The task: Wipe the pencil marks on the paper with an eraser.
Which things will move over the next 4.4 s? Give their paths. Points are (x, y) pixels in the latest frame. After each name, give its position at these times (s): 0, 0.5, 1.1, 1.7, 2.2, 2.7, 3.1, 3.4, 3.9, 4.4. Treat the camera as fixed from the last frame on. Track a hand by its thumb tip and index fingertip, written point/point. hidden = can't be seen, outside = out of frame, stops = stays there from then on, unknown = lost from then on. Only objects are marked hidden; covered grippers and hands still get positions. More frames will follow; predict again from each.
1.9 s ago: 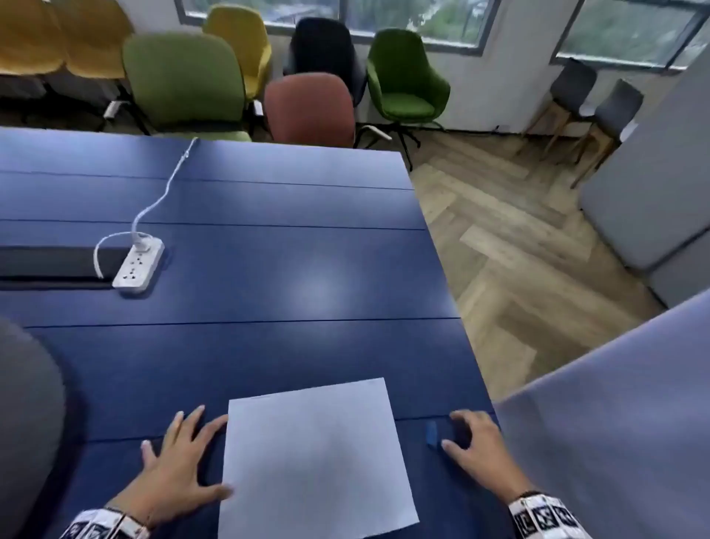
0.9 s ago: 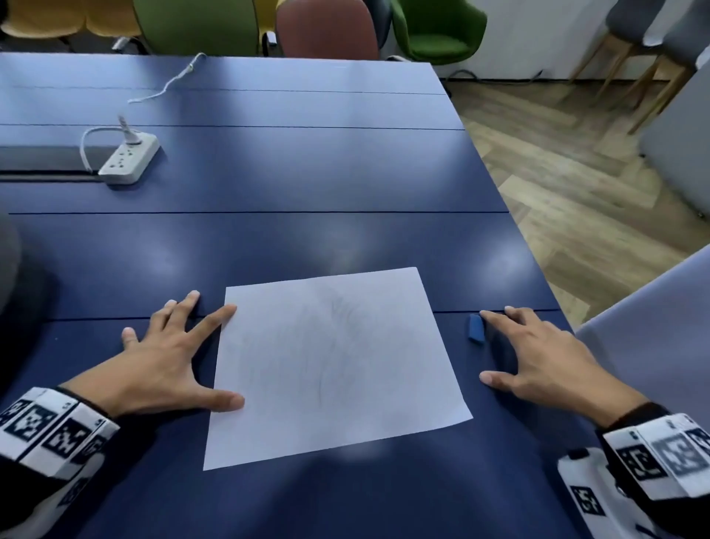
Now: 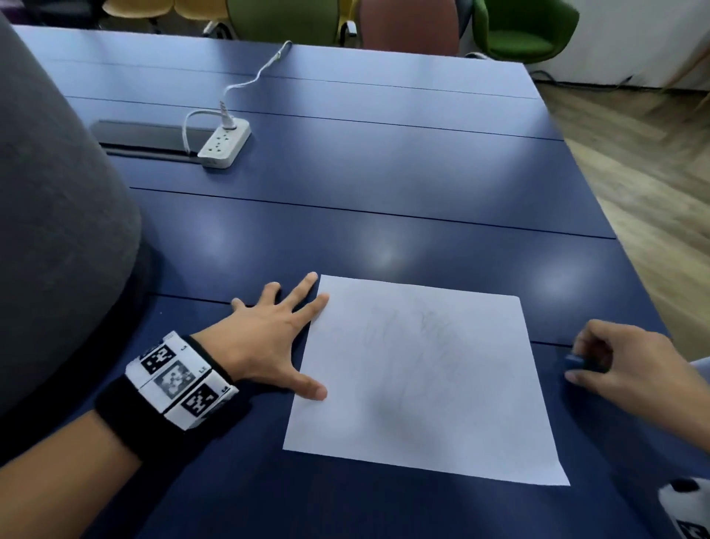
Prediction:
small blue eraser: (577, 361) (385, 285) (397, 274) (394, 261) (380, 272) (384, 256) (380, 257) (391, 254) (374, 280) (380, 271)
white sheet of paper: (422, 373) (441, 329) (455, 322) stops
left hand: (326, 400)/(326, 296) (341, 373)/(347, 282) (377, 246)/(363, 272) (361, 330)/(367, 251) (361, 337)/(367, 247) stops
right hand: (571, 394)/(581, 368) (388, 283)/(388, 278) (396, 266)/(401, 264) (395, 251)/(398, 248) (381, 264)/(386, 264) (383, 248)/(388, 249) (380, 251)/(384, 250) (390, 246)/(395, 246) (373, 272)/(379, 271) (379, 265)/(383, 265)

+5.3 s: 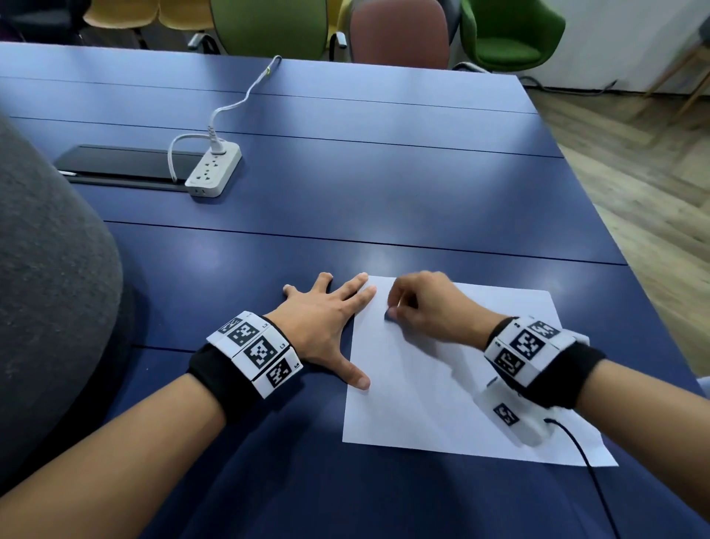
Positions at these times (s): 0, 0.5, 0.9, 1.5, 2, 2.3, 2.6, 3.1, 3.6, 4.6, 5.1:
small blue eraser: (388, 317) (392, 293) (380, 323) (387, 294) (376, 324) (381, 335) (384, 337) (376, 342) (377, 350) (395, 297) (382, 312)
right hand: (388, 312)/(394, 310) (391, 292)/(396, 290) (381, 319)/(387, 316) (387, 289)/(393, 288) (378, 320)/(383, 318) (381, 330)/(387, 329) (386, 335)/(390, 332) (378, 337)/(382, 336) (381, 347)/(383, 347) (394, 294)/(400, 293) (381, 306)/(387, 305)

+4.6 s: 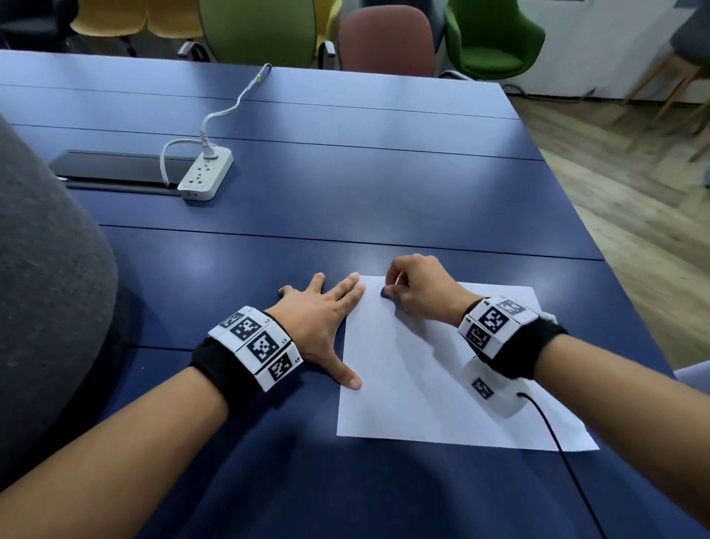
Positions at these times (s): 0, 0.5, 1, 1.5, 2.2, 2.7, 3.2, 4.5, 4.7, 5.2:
small blue eraser: (385, 293) (373, 307) (383, 296) (379, 294) (367, 331) (368, 332) (369, 343) (376, 343) (381, 408) (376, 382)
white sheet of paper: (456, 358) (456, 359) (456, 357) (455, 358) (455, 358) (455, 357) (455, 359) (452, 359) (456, 375) (457, 379)
left hand: (358, 389)/(362, 284) (357, 390)/(362, 285) (357, 389)/(366, 286) (356, 391)/(366, 286) (356, 390)/(367, 287) (356, 389)/(368, 287) (356, 391)/(368, 288) (357, 393)/(369, 292) (356, 409)/(367, 301) (357, 418)/(363, 305)
right hand: (384, 290)/(390, 290) (372, 302)/(378, 301) (380, 292)/(389, 291) (380, 290)/(386, 290) (371, 327)/(373, 325) (372, 329)/(372, 329) (372, 340)/(372, 338) (377, 342)/(377, 336) (386, 402)/(379, 403) (380, 378)/(377, 376)

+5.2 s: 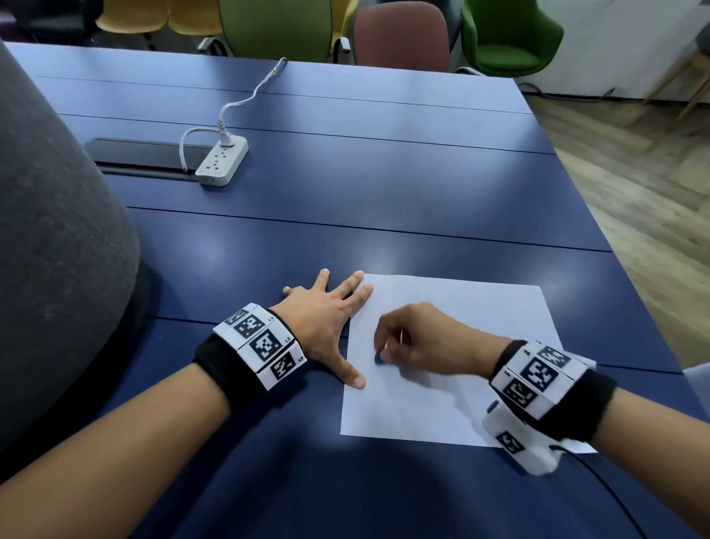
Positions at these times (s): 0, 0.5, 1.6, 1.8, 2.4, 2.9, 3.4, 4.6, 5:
small blue eraser: (379, 358) (392, 291) (399, 297) (387, 327) (401, 302) (392, 344) (399, 330) (390, 303) (386, 316)
white sheet of paper: (459, 358) (461, 358) (460, 358) (461, 359) (461, 359) (462, 359) (461, 358) (460, 369) (464, 390)
left hand: (361, 390)/(370, 286) (361, 389)/(368, 283) (360, 390)/(377, 288) (361, 392)/(378, 288) (358, 391)/(386, 292) (360, 388)/(388, 290) (360, 388)/(388, 290) (359, 403)/(364, 290) (361, 425)/(364, 303)
right hand: (383, 354)/(381, 352) (391, 288)/(395, 285) (397, 295)/(401, 293) (387, 324)/(388, 323) (400, 300)/(404, 299) (394, 341)/(397, 340) (399, 328)/(401, 327) (390, 301)/(394, 299) (385, 314)/(389, 311)

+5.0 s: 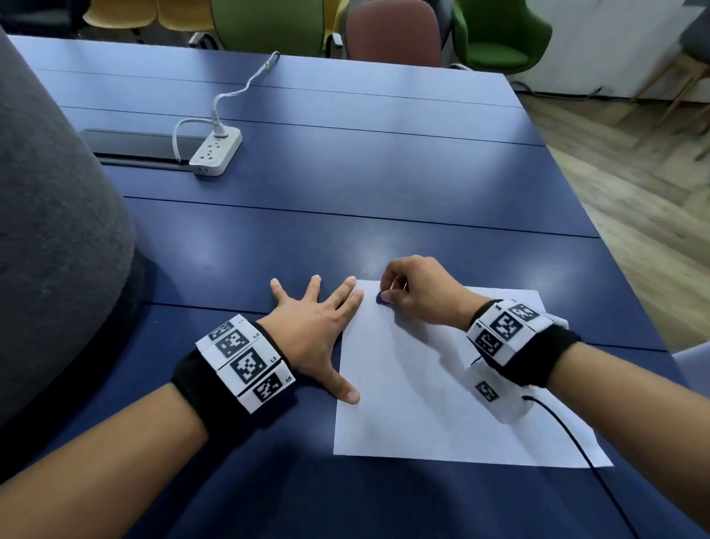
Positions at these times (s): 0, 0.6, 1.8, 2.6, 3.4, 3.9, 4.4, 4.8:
small blue eraser: (382, 299) (368, 337) (366, 331) (474, 401) stops
white sheet of paper: (458, 368) (460, 372) (462, 375) (465, 420) stops
left hand: (358, 404)/(360, 287) (355, 410)/(358, 288) (355, 413)/(360, 294) (351, 457)/(357, 320) (369, 463)/(346, 363) (421, 441)/(386, 340) (390, 384)/(338, 311) (370, 436)/(360, 324)
right hand: (381, 297)/(384, 294) (371, 332)/(372, 331) (366, 326)/(368, 324) (471, 408)/(470, 404) (486, 412)/(485, 412) (482, 409)/(482, 409) (482, 410)/(481, 408) (479, 409)/(469, 395)

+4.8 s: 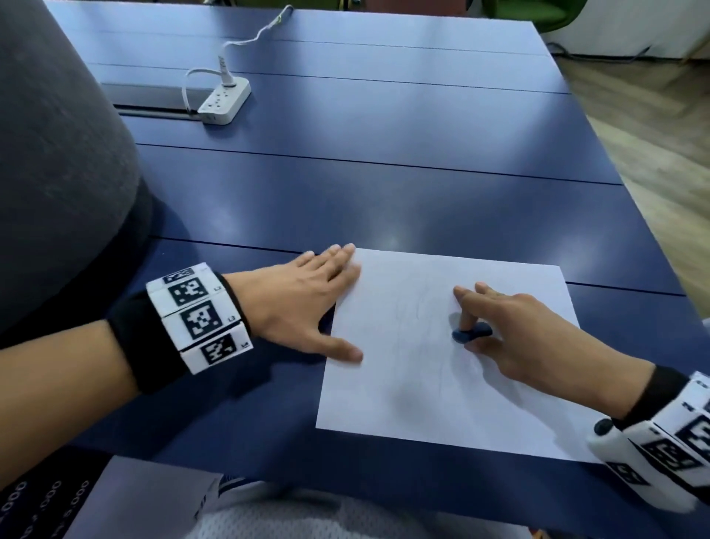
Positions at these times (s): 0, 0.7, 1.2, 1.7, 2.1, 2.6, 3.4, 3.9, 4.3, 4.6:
small blue eraser: (470, 333) (370, 314) (363, 347) (373, 311) (371, 327) (375, 310) (361, 292) (384, 271) (377, 297) (376, 301)
left hand: (360, 356)/(357, 259) (348, 377)/(364, 259) (347, 380)/(366, 263) (347, 379)/(368, 262) (345, 380)/(364, 263) (348, 381)/(362, 261) (348, 380)/(360, 247) (346, 380)/(362, 257) (347, 379)/(366, 259) (348, 380)/(372, 262)
right hand: (473, 342)/(463, 328) (367, 314)/(368, 311) (362, 341)/(354, 340) (374, 308)/(368, 307) (374, 325)/(368, 324) (379, 306)/(375, 305) (362, 286)/(363, 284) (383, 268)/(385, 266) (376, 298)/(379, 295) (378, 299)/(376, 296)

